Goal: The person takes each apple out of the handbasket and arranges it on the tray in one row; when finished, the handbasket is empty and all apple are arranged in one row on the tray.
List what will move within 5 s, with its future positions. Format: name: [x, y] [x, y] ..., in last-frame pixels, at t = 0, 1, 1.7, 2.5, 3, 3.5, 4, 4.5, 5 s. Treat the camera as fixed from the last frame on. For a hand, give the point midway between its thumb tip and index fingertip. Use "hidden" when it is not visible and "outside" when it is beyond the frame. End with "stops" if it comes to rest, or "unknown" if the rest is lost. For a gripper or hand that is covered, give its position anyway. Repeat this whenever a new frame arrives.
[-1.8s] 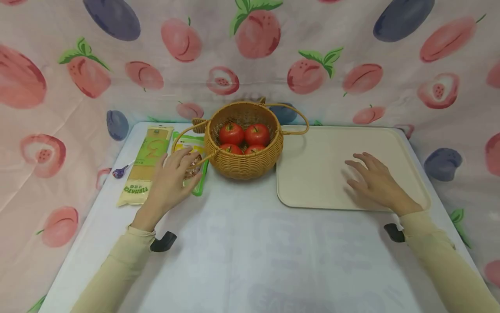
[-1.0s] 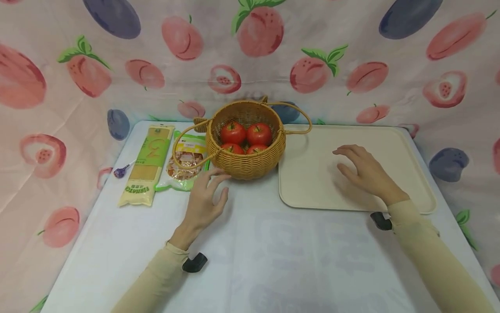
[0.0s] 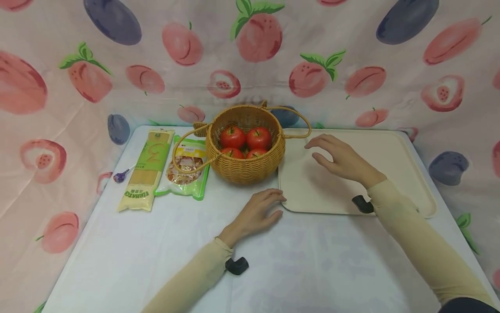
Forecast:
red apple: [257, 154] [257, 154] [257, 154] [257, 154] [257, 154] [250, 156] [249, 156] [247, 151] [247, 148]
right hand: [311, 153] [272, 143] [258, 150] [252, 156] [252, 156] [251, 161] [250, 160] [247, 155] [246, 150]

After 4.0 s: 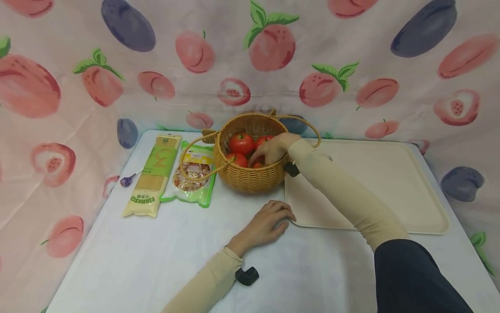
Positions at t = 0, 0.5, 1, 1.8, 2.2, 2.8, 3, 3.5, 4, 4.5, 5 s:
red apple: [259, 164] [257, 160] [257, 157] [257, 147] [259, 145] [269, 142] [273, 141] [283, 142] [294, 143] [309, 153] [316, 152]
right hand: [258, 168] [256, 163] [254, 158] [253, 145] [255, 143] [266, 140] [270, 137] [280, 138] [290, 141] [306, 150] [313, 149]

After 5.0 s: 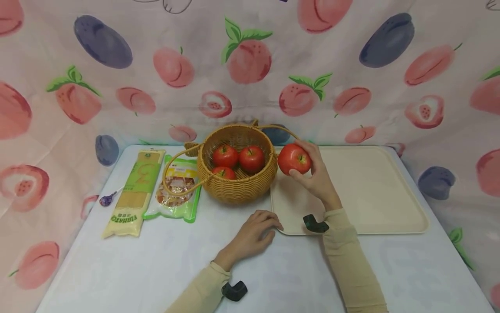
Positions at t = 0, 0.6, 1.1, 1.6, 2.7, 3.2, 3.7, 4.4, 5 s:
red apple: [295, 160] [304, 158] [312, 156] [315, 157] [316, 166] stops
right hand: [294, 156] [302, 154] [311, 152] [315, 152] [317, 157] [315, 158] [318, 155] [312, 147] [284, 150]

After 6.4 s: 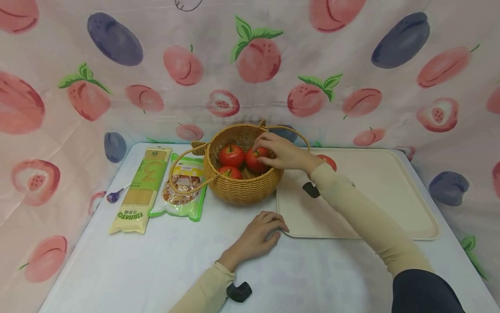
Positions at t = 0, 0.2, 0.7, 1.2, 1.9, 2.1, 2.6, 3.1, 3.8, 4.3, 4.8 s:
red apple: [258, 159] [258, 159] [258, 159] [256, 164] [255, 167] [253, 167] [249, 166] [249, 162] [254, 155] [262, 143] [274, 139]
right hand: [257, 157] [256, 157] [255, 161] [253, 163] [252, 170] [249, 170] [245, 168] [243, 164] [247, 157] [257, 144] [268, 139]

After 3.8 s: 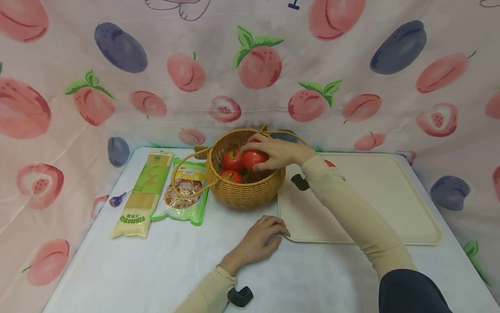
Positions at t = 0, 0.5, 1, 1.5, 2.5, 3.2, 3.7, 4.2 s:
red apple: [255, 159] [263, 147] [275, 143] [287, 144] [309, 149] [326, 158] [336, 159] [344, 161]
right hand: [249, 161] [258, 148] [269, 143] [281, 144] [303, 150] [320, 156] [329, 158] [337, 160]

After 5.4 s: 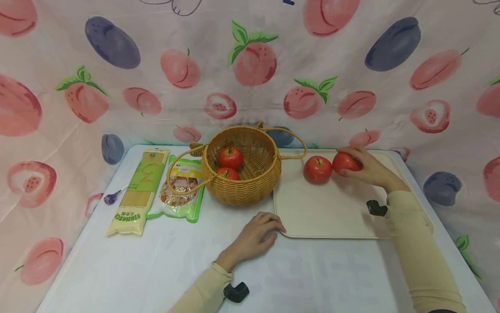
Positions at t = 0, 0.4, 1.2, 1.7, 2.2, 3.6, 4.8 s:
red apple: [346, 163] [344, 168] [337, 168] stops
right hand: [340, 162] [337, 166] [331, 166] [331, 162] [330, 156] [273, 155] [247, 162]

